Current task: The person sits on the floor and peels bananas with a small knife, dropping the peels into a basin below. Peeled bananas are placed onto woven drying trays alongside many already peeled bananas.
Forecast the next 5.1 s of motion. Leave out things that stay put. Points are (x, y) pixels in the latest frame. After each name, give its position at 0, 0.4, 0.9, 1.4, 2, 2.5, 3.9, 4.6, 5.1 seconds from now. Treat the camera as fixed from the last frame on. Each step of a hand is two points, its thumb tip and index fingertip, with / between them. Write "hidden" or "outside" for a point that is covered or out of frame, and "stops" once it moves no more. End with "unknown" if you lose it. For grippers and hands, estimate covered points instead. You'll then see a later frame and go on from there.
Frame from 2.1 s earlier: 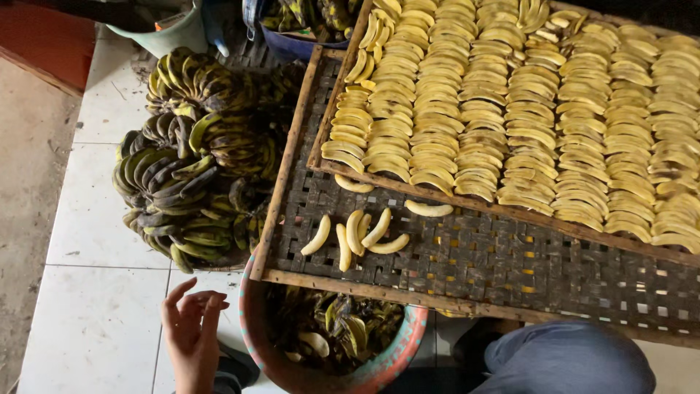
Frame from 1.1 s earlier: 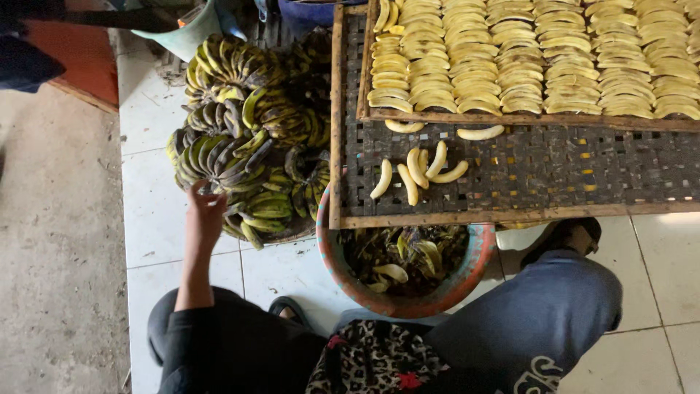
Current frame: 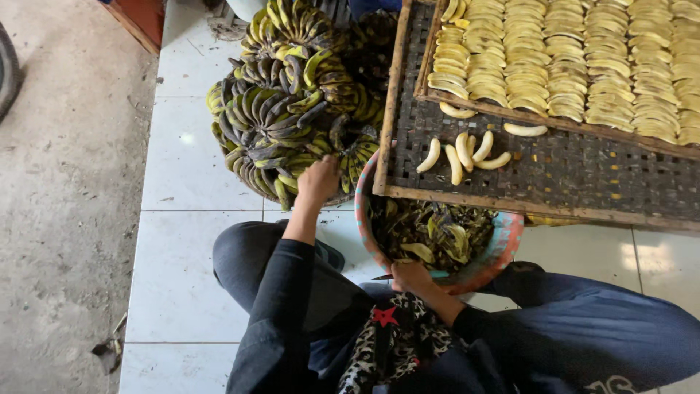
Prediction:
small knife with teal handle: (409, 276) (440, 274) (422, 276) (424, 271) (449, 196) (512, 217) (481, 230) (465, 216) (454, 204)
dark-skinned ripe banana: hidden hidden hidden hidden (424, 175) (462, 212) (440, 213) (413, 191) (421, 199)
left hand: (342, 168)/(335, 160) (356, 178)/(342, 181) (342, 135)/(332, 129) (340, 138)/(331, 133) (411, 185)/(421, 173) (454, 208)/(470, 192) (437, 211)/(449, 197) (412, 186)/(416, 171) (426, 191)/(429, 181)
right hand: (389, 280)/(395, 270) (409, 239)/(415, 241) (413, 247)/(400, 250) (414, 243)/(404, 247) (449, 208)/(451, 192) (509, 230)/(518, 210) (487, 209)/(474, 227) (447, 212)/(454, 210) (447, 199)/(443, 203)

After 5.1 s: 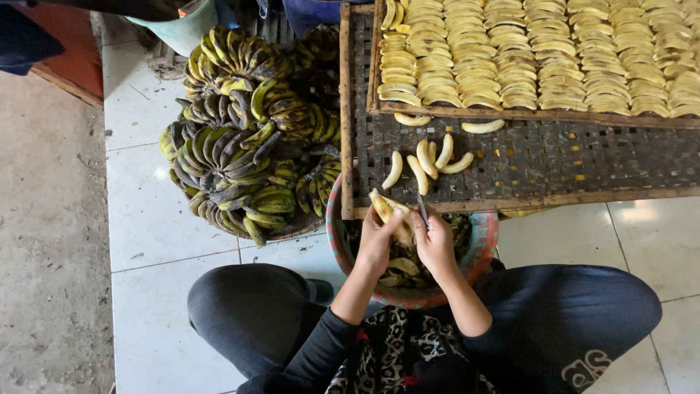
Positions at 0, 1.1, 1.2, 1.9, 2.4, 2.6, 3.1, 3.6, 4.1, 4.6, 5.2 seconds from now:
small knife with teal handle: (423, 214) (449, 235) hidden hidden hidden hidden hidden (381, 236) (234, 171) (263, 141) (268, 140)
dark-skinned ripe banana: (390, 214) (410, 187) (419, 180) (414, 161) stops
black-mottled green banana bunch: (318, 184) (318, 184) (318, 184) (323, 181) (303, 193) (310, 209) (310, 211) (305, 198) stops
left hand: (391, 208)/(394, 195) (395, 176)/(381, 156) (370, 157)/(359, 141) (314, 190)/(306, 175) (299, 198)/(296, 184) (309, 204)/(312, 198) (317, 190)/(322, 183) (330, 189)/(321, 181) (229, 157)/(235, 153) (260, 126)/(263, 122) (267, 128)/(269, 123)
right hand: (415, 212)/(412, 215) (436, 235)/(441, 244) (429, 244)/(437, 250) (403, 267)/(416, 271) (397, 262)/(411, 266) (398, 261)/(411, 264) (401, 263)/(415, 269) (370, 216)/(375, 215) (320, 153)/(316, 149) (322, 140)/(321, 140) (327, 138)/(324, 137)

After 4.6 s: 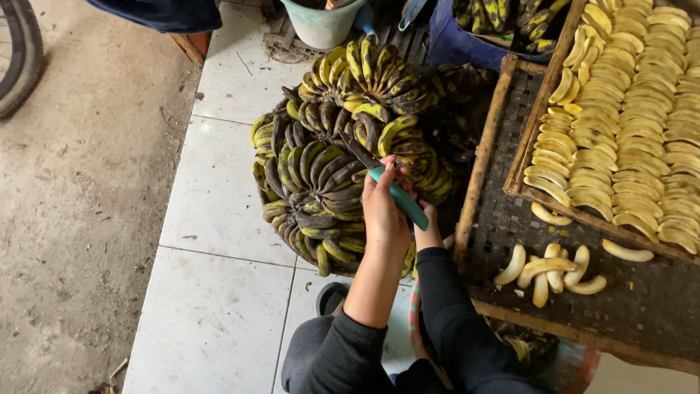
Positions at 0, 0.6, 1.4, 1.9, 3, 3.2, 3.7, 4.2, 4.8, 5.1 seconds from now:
small knife with teal handle: (384, 181) (387, 180) (371, 176) (373, 179) (532, 327) (548, 351) (562, 349) (554, 390) (528, 371) (515, 362)
small green banana bunch on its stalk: (433, 181) (432, 180) (426, 208) (441, 294) (539, 378) (539, 378) (556, 387) outside stops
small green banana: hidden hidden hidden hidden hidden hidden hidden (499, 315) (465, 309) (499, 311)
left hand: (388, 165)/(391, 159) (392, 167)/(394, 161) (377, 163)/(378, 155) (382, 167)/(383, 160) (545, 319)/(549, 308) (552, 328)/(548, 305) (512, 334)/(511, 311) (500, 303)/(498, 310) (467, 305)/(463, 303) (500, 314)/(505, 300)
right hand: (421, 180)/(419, 179) (427, 180)/(423, 176) (422, 206)/(413, 200) (457, 322)/(444, 324) (544, 341)/(539, 319) (555, 335)/(539, 328) (554, 341)/(546, 320) outside/(578, 376) (525, 363)/(537, 343) (522, 369)/(530, 352)

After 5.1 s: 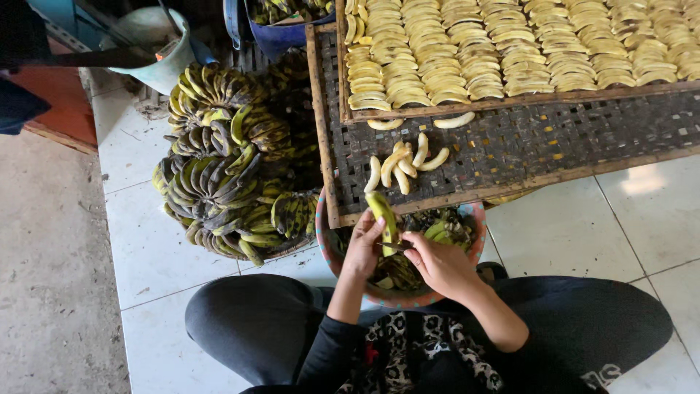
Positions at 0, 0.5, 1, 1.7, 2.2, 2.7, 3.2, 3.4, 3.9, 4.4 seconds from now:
small knife with teal handle: (401, 247) (426, 228) (409, 217) (418, 240) (432, 239) (446, 238) (459, 237) (438, 229) (408, 254) (408, 241)
small green banana: (383, 219) (359, 216) (384, 215) (375, 228) (365, 223) (349, 210) (361, 187) stops
small green banana: hidden hidden hidden hidden hidden hidden (407, 235) (418, 230) (385, 239) (391, 234)
left hand: (383, 220)/(388, 209) (365, 218)/(366, 210) (376, 220)/(385, 229) (360, 218)/(366, 216) (364, 211)/(355, 217) (353, 205)/(344, 200) (413, 242)/(406, 213) (422, 232)/(422, 220) (377, 230)/(388, 234) (391, 224)/(402, 204)
right hand: (408, 250)/(408, 234) (431, 236)/(430, 219) (395, 216)/(397, 213) (425, 212)/(416, 219) (391, 244)/(399, 226) (412, 245)/(414, 231) (436, 237)/(432, 226) (428, 236)/(427, 214) (410, 258)/(413, 236) (407, 248)/(412, 233)

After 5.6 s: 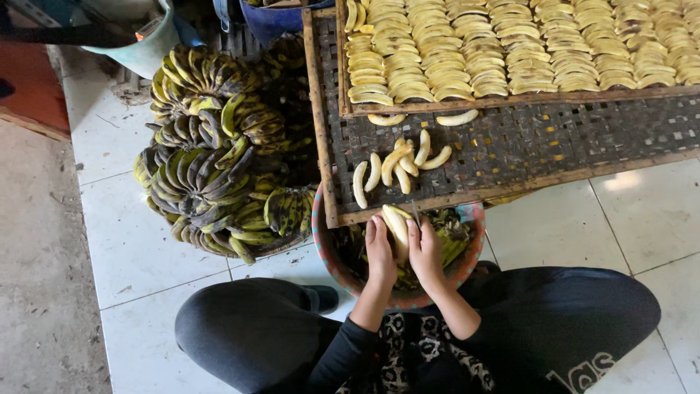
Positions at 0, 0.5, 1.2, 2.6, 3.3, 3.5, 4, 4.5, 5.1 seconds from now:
small knife with teal handle: (418, 221) (432, 235) (463, 241) hidden (425, 257) (417, 238) (415, 217) (427, 239) (449, 240)
small green banana: (396, 229) (363, 225) (395, 185) stops
small green banana: hidden hidden hidden (422, 228) (374, 221) (370, 221) (386, 228) (379, 222) (382, 160)
left hand: (379, 217)/(391, 213) (355, 210)/(357, 205) (363, 204)/(366, 192) (421, 236)/(417, 216) (370, 218)/(363, 198) (361, 212)/(360, 195) (369, 216)/(387, 207) (364, 212)/(374, 204) (346, 203)/(359, 189)
right hand: (410, 223)/(412, 224) (422, 217)/(417, 223) (427, 253)/(413, 246) (432, 232)/(434, 218) (412, 228)/(413, 248) (405, 235)/(416, 231) (405, 218)/(404, 219) (425, 212)/(412, 221) (404, 240)/(416, 228)

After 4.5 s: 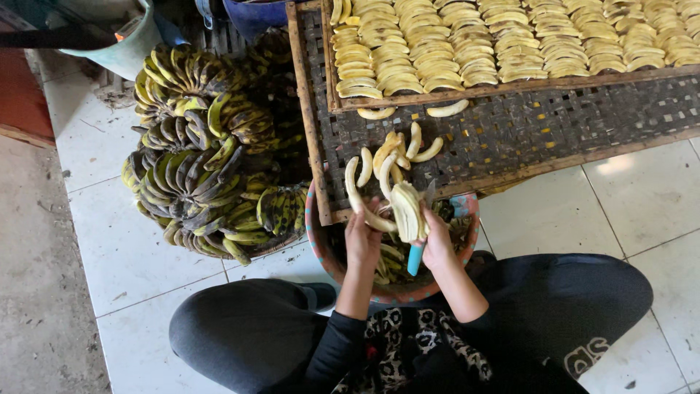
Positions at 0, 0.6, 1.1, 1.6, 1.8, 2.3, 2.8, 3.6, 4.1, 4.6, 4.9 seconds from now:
small knife with teal handle: (421, 232) (443, 232) (461, 233) (455, 238) (453, 240) (446, 245) (465, 248) (485, 195) (479, 185) (520, 160) (443, 208)
small green banana bunch on its stalk: (453, 224) (442, 223) (432, 228) (423, 225) (423, 226) (420, 239) (415, 228) (452, 184) (474, 158) (526, 133) hidden
small green banana: (372, 217) (373, 155) stops
small green banana: hidden hidden (438, 227) (420, 224) (419, 228) (407, 226) (384, 219) (416, 178) (418, 163) (376, 181) (371, 198)
curved green banana: hidden hidden hidden hidden hidden hidden (415, 237) (436, 210) (439, 170) (432, 174) (432, 174)
left hand: (357, 207)/(367, 199) (338, 200)/(351, 184) (434, 246)/(425, 211) (419, 235)/(414, 215) (413, 234)/(414, 217) (413, 229)/(404, 216) (388, 224)/(382, 209) (409, 175)/(406, 160) (399, 162)/(407, 158) (358, 176)/(367, 164) (362, 191)/(360, 179)
right hand: (418, 204)/(406, 214) (399, 233)/(410, 221) (435, 229)/(439, 218) (428, 233)/(434, 215) (427, 224)/(432, 217) (447, 213)/(440, 240) (454, 223)/(449, 227) (469, 176)/(468, 184) (505, 142)/(492, 142) (527, 130)/(513, 134) (427, 207)/(431, 206)

